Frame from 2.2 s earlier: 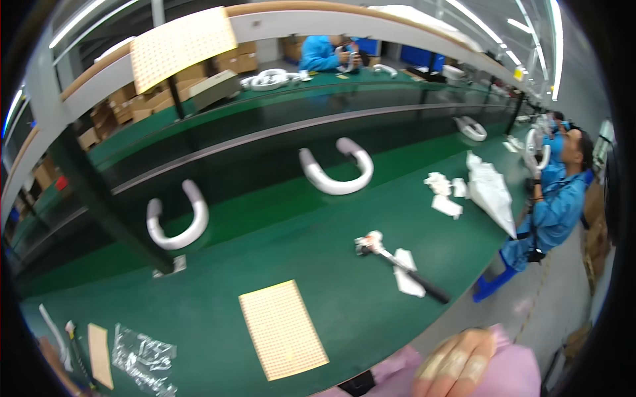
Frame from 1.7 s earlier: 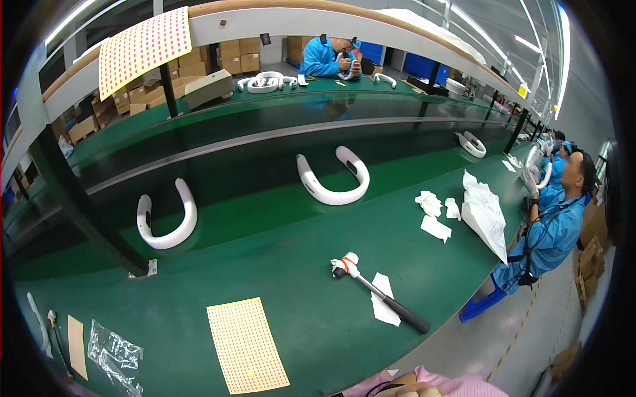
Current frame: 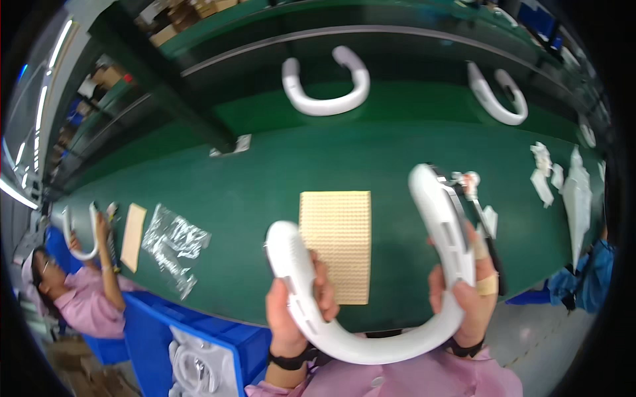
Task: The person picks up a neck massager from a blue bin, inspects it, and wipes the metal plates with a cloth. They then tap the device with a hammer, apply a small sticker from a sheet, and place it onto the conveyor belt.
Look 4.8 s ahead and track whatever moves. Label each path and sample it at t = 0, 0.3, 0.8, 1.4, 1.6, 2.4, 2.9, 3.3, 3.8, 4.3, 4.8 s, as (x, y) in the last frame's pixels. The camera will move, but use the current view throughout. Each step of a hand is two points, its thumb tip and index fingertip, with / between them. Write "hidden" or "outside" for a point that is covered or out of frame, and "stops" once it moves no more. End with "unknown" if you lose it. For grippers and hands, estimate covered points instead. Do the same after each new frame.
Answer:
white U-shaped neck massager: (376, 350) (370, 359) (379, 335) (375, 314) (347, 285) (347, 258) (344, 240) (346, 228) (342, 225) (355, 224) (353, 216)
hammer with cloth-wrapped head: (484, 226) (484, 226) (484, 226) (484, 226) (484, 226) (477, 224) (414, 256) (411, 247) (422, 243) (402, 257) (434, 230)
left hand: (259, 281)/(301, 259) (253, 303)/(304, 264) (259, 377)/(272, 304) (247, 374)/(268, 351) (289, 368)/(255, 325) (310, 276)/(268, 225) (312, 241)/(271, 202) (311, 231)/(271, 193) (308, 230)/(271, 193) (316, 226)/(280, 189) (315, 217)/(280, 181)
right hand: (437, 289)/(447, 220) (454, 292)/(453, 222) (433, 276)/(433, 222) (411, 303)/(418, 243) (465, 259)/(469, 224) (485, 261)/(485, 244) (434, 282)/(418, 258) (429, 285)/(416, 257) (435, 287)/(426, 252) (427, 285)/(410, 261) (432, 280)/(419, 252)

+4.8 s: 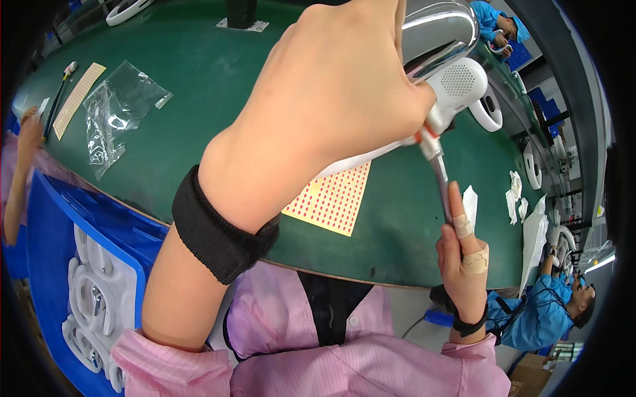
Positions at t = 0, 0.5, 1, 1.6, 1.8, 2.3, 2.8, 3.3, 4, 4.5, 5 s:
white U-shaped neck massager: (439, 84) (437, 92) (447, 108) (380, 147) (370, 158) (375, 327) (504, 183) (532, 133) (508, 138) (268, 87) (251, 123)
hammer with cloth-wrapped head: (442, 184) (401, 184) (430, 180) (493, 190) (487, 211) (482, 204) (478, 209) stops
left hand: (391, 70)/(377, 17) (392, 73)/(378, 22) (400, 82)/(390, 30) (390, 82)/(377, 19) (369, 85)/(352, 16) (246, 212)/(255, 135) (458, 57)/(412, 22) (545, 60)/(514, 69) (536, 148)/(511, 99) (342, 217)/(360, 181) (330, 226)/(343, 187)
right hand: (431, 235)/(436, 192) (426, 233)/(424, 188) (421, 239)/(426, 197) (484, 247)/(505, 198) (489, 244)/(507, 204) (471, 243)/(485, 215) (493, 278)/(504, 208) (522, 222)/(507, 162) (489, 223)/(480, 170) (400, 223)/(408, 179) (371, 223)/(363, 184)

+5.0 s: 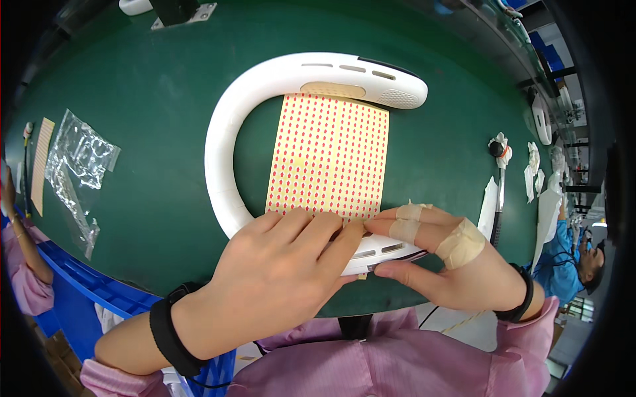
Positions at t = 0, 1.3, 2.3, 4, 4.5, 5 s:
white U-shaped neck massager: (220, 164) (224, 160) (254, 144) (291, 352) outside hidden
left hand: (342, 276)/(353, 230) (341, 272)/(348, 233) (335, 320)/(330, 266) outside outside unknown
right hand: (388, 271)/(379, 226) (388, 270)/(379, 223) (406, 298)/(415, 251) (395, 389)/(416, 377) (430, 374)/(450, 355) (421, 381)/(441, 372)

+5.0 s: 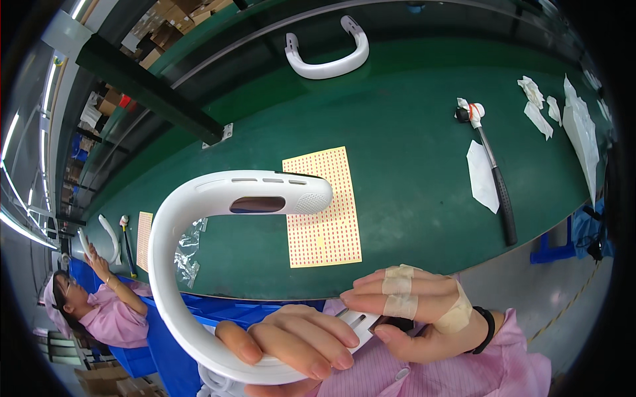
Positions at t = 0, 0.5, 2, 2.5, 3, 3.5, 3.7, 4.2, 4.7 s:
white U-shaped neck massager: (162, 263) (144, 267) (202, 254) (212, 254) (211, 252) (208, 255) (203, 260) (185, 250) (182, 260)
left hand: (247, 390)/(241, 340) outside/(312, 394) (229, 377)/(265, 352) (251, 376)/(283, 359) (253, 374)/(287, 357) (244, 381)/(277, 364) (246, 387)/(276, 367) (213, 354)/(229, 320) (223, 355)/(237, 319)
right hand: (377, 328)/(359, 302) (378, 337)/(354, 311) (355, 365)/(324, 326) (363, 364)/(329, 325) (363, 365)/(329, 325) (364, 367)/(328, 324) (360, 369)/(327, 328) (350, 341)/(332, 322) (356, 337)/(350, 325)

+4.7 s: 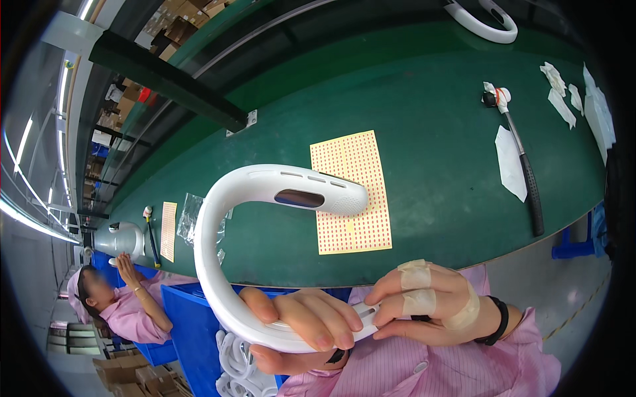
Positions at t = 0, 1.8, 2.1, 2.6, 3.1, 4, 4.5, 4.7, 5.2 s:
white U-shaped neck massager: (206, 248) (248, 237) (242, 244) (258, 251) (254, 242) (249, 234) (250, 230) (251, 232) (278, 244)
hammer with cloth-wrapped head: (523, 154) (523, 154) (522, 148) (517, 163) (485, 213) (469, 217) (447, 228) (461, 217) (445, 229)
left hand: (246, 348)/(264, 310) (305, 275)/(289, 279) (270, 278)/(280, 283) (268, 257)/(285, 263) (256, 231)/(277, 233) (248, 226)/(271, 228) (247, 223)/(270, 226) (256, 233)/(274, 231) (367, 232)/(350, 217)
right hand: (384, 328)/(380, 316) (422, 287)/(410, 265) (517, 192)/(522, 155) (526, 224)/(524, 190) (486, 274)/(483, 231) (481, 270)/(478, 228) (469, 273)/(464, 229) (476, 267)/(469, 223) (465, 270)/(446, 236)

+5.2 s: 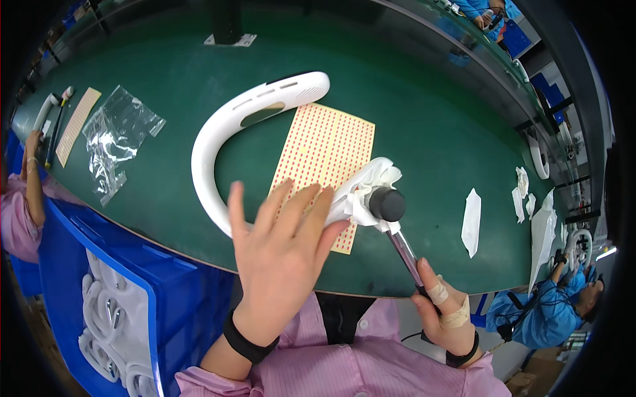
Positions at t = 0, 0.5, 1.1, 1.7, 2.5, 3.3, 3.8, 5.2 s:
white U-shaped neck massager: (209, 197) (214, 202) (214, 199) (207, 188) (389, 323) (439, 331) (428, 360) (413, 356)
hammer with cloth-wrapped head: (405, 253) (413, 245) (406, 242) (439, 207) (491, 230) stops
left hand: (331, 227)/(321, 200) (336, 225)/(324, 207) (337, 222)/(328, 196) (330, 221)/(342, 201) (392, 345)/(386, 284) (404, 344)/(450, 277) (373, 355)/(431, 260) (375, 352)/(406, 296)
right hand: (412, 299)/(418, 261) (425, 294)/(421, 255) (421, 294)/(419, 258) (449, 255)/(455, 219) (417, 307)/(383, 256) (479, 303)/(438, 257) (447, 331)/(384, 328) (433, 313)/(367, 349)

